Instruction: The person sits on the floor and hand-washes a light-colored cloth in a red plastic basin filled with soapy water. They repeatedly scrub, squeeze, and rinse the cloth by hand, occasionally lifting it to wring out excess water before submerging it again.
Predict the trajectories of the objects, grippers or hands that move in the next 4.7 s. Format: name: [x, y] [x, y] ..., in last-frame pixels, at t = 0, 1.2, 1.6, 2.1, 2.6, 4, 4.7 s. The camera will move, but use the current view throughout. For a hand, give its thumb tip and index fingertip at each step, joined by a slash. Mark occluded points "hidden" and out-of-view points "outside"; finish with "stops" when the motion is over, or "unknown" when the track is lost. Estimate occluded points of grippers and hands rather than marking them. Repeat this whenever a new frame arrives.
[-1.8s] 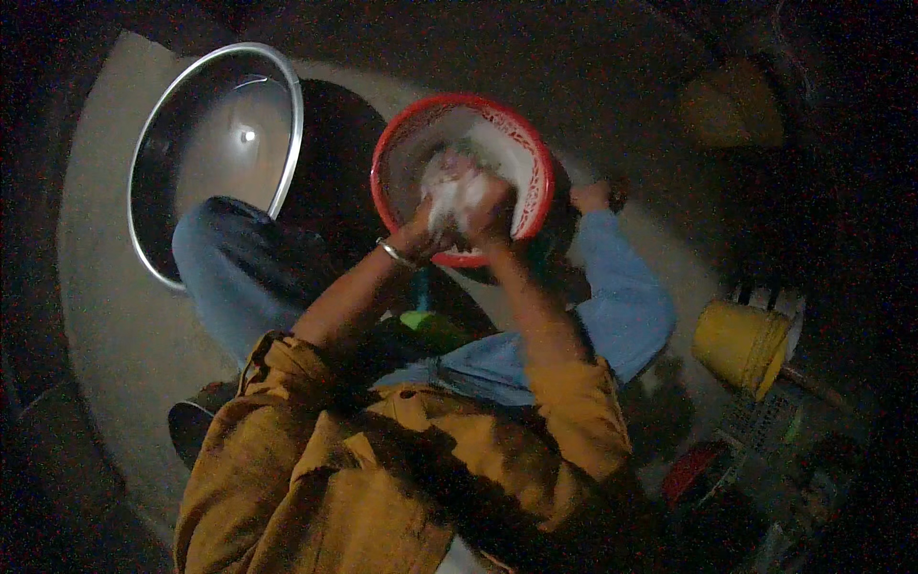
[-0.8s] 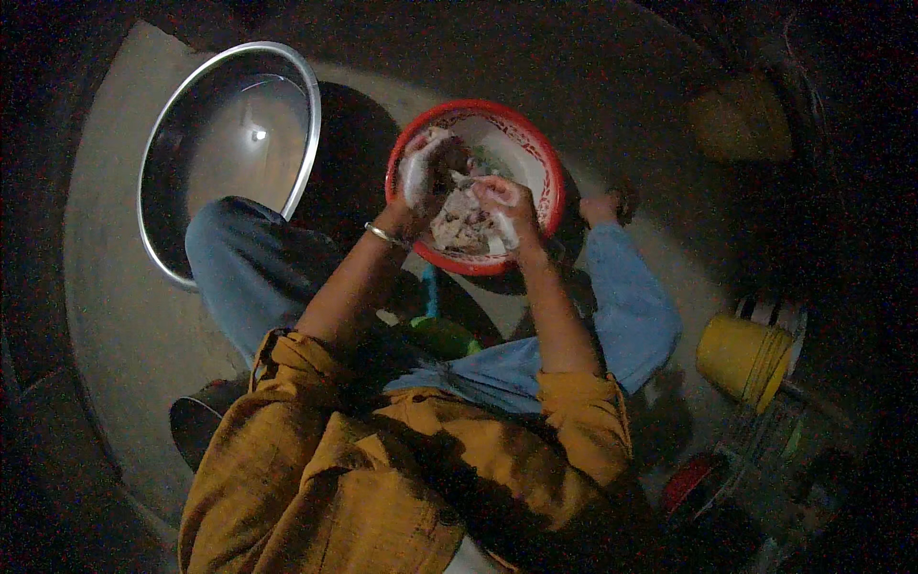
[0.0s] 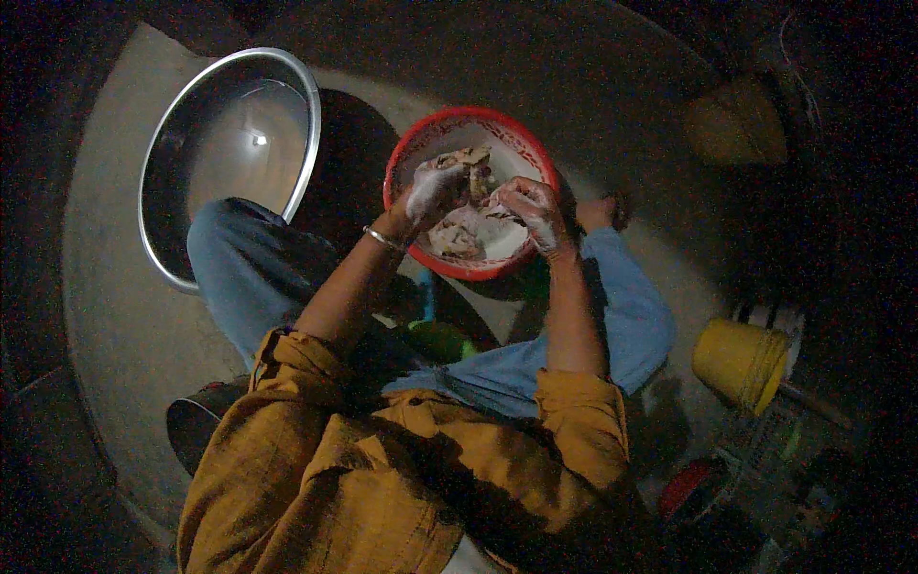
beige soapy cloth: [472, 172] [486, 161] [489, 169] [492, 164] [488, 184] [496, 195] [474, 194]
left hand: [466, 156]/[480, 157] [486, 153]/[490, 150] [484, 158]/[482, 159] [472, 151]/[477, 154] [477, 178]/[478, 164] [479, 186]/[482, 172] [463, 189]/[465, 175]
right hand: [500, 196]/[501, 196] [518, 163]/[520, 153] [507, 165]/[516, 152] [517, 180]/[515, 157] [497, 189]/[499, 174] [505, 193]/[514, 180] [479, 197]/[486, 183]

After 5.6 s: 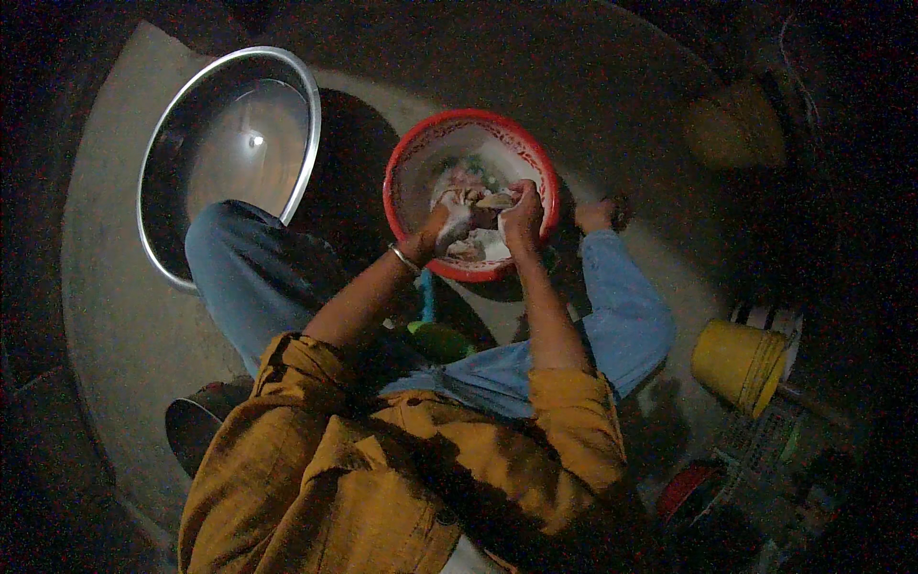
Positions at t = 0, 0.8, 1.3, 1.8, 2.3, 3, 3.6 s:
beige soapy cloth: [486, 201] [480, 190] [491, 181] [518, 183] [538, 177] [497, 202] [498, 217]
left hand: [482, 192]/[484, 186] [473, 211]/[475, 216] [467, 190]/[472, 188] [443, 170]/[449, 171] [423, 153]/[429, 156] [503, 180]/[513, 159] [469, 201]/[496, 194]
right hand: [501, 206]/[510, 184] [504, 179]/[506, 165] [559, 161]/[554, 161] [625, 164]/[612, 162] [667, 173]/[651, 159] [523, 176]/[516, 163] [489, 197]/[491, 193]

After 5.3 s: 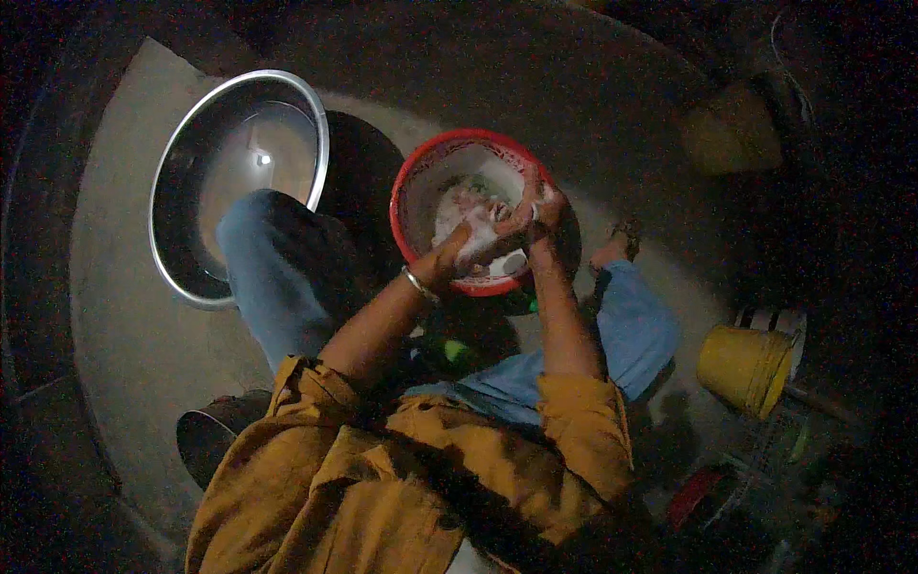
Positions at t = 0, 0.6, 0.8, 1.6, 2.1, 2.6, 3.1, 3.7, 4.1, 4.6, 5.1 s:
beige soapy cloth: [499, 221] [475, 226] [466, 231] [467, 205] [487, 228] [476, 193] [485, 227] [486, 212] [450, 217] [492, 219] [487, 201]
left hand: [482, 210]/[500, 216] [465, 206]/[483, 197] [464, 225]/[488, 218] [445, 182]/[460, 186] [479, 218]/[482, 197] [455, 177]/[461, 182] [470, 221]/[483, 226] [460, 206]/[474, 195] [455, 204]/[466, 189] [468, 217]/[486, 211] [475, 199]/[481, 194]
right hand: [518, 180]/[514, 184] [476, 205]/[484, 191] [462, 206]/[481, 190] [466, 212]/[471, 194] [470, 198]/[487, 193] [534, 202]/[522, 198] [472, 200]/[469, 197] [523, 206]/[517, 198] [455, 207]/[457, 194] [488, 184]/[490, 189] [521, 185]/[521, 177]

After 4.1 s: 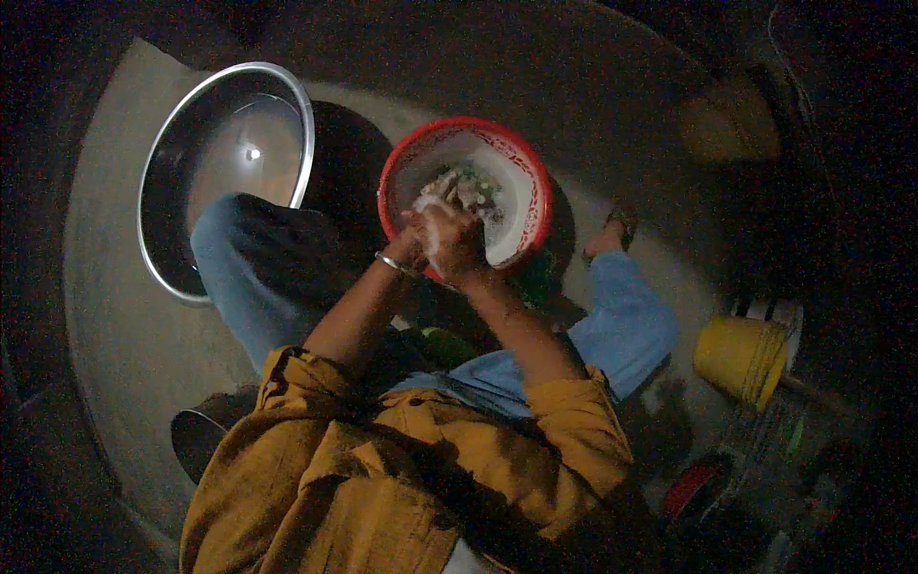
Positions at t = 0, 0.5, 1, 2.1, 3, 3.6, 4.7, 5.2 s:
beige soapy cloth: [440, 210] [483, 212] [479, 193] [462, 216] [463, 234] [477, 233] [483, 231] [468, 210]
left hand: [447, 196]/[457, 181] [460, 210]/[478, 203] [466, 191]/[473, 187] [463, 216]/[480, 212] [472, 224]/[491, 227] [473, 233]/[488, 230] [456, 227]/[487, 225] [476, 195]/[483, 201]
right hand: [447, 199]/[448, 186] [480, 176]/[482, 182] [513, 178]/[514, 170] [470, 219]/[478, 209] [467, 225]/[473, 214] [483, 215]/[483, 210] [489, 211]/[480, 205] [505, 211]/[503, 205]

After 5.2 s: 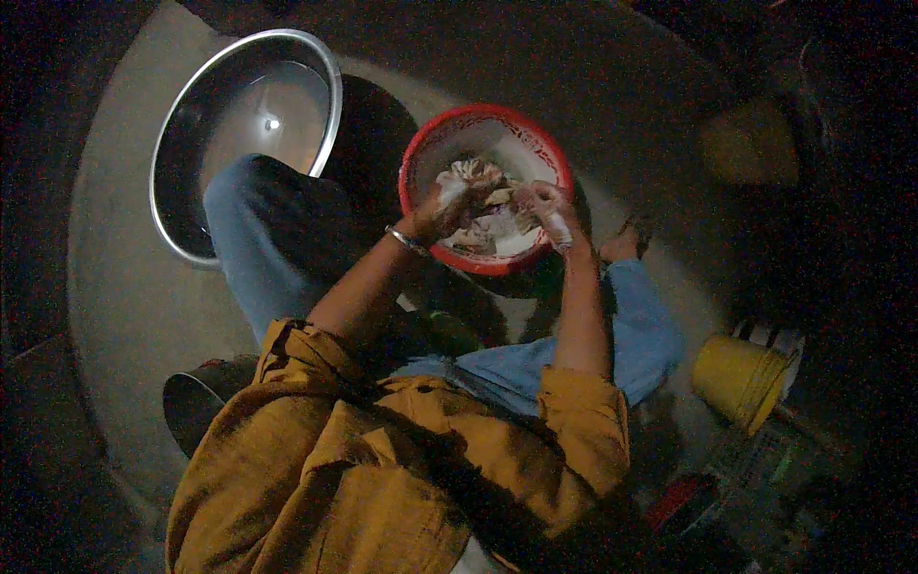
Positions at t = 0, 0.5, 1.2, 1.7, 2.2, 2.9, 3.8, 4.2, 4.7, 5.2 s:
beige soapy cloth: [485, 187] [490, 215] [500, 210] [516, 188] [479, 221] [498, 201] [495, 204] [506, 186] [500, 182] [501, 206]
left hand: [494, 172]/[501, 178] [490, 198]/[502, 204] [496, 190]/[507, 199] [504, 178]/[509, 179] [488, 192]/[504, 202] [506, 170]/[522, 176] [488, 189]/[508, 205] [498, 160]/[508, 168] [496, 173]/[495, 165] [502, 188]/[509, 193]
right hand: [522, 192]/[521, 186] [482, 192]/[492, 181] [510, 171]/[511, 183] [546, 167]/[552, 168] [517, 174]/[515, 170] [517, 167]/[511, 167] [509, 178]/[512, 179] [525, 174]/[524, 172] [500, 177]/[507, 170] [513, 167]/[512, 169]

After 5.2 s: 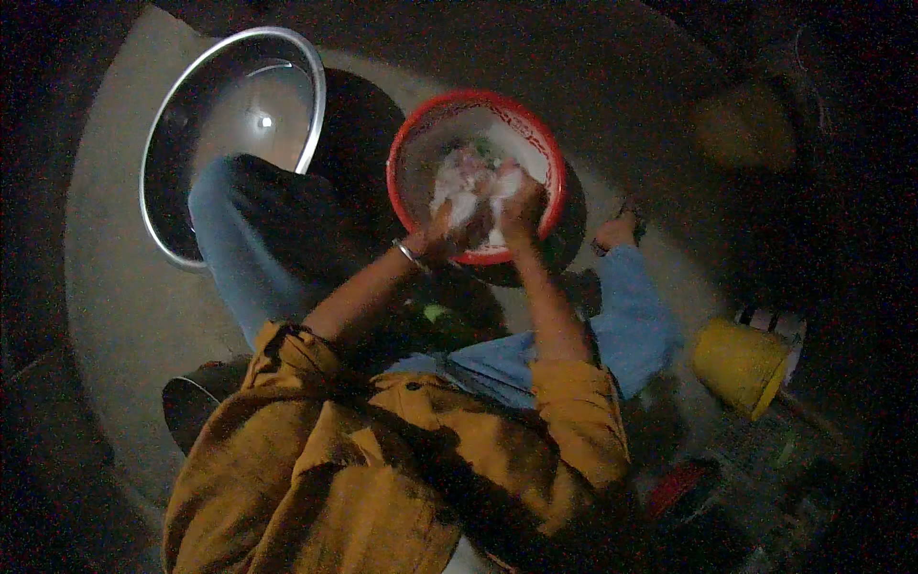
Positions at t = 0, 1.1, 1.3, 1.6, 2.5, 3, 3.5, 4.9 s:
beige soapy cloth: [483, 201] [458, 196] [495, 189] [495, 187] [486, 197] [465, 195] [490, 172] [477, 196]
left hand: [483, 182]/[492, 187] [459, 174]/[481, 175] [494, 153]/[491, 165] [489, 163]/[491, 174] [475, 189]/[498, 193] [467, 172]/[489, 183] [477, 132]/[487, 150] [467, 175]/[494, 186]
right hand: [494, 161]/[493, 163] [469, 174]/[470, 167] [509, 170]/[500, 175] [527, 168]/[521, 156] [489, 173]/[492, 159] [471, 169]/[485, 151] [510, 165]/[511, 159] [473, 178]/[480, 167]

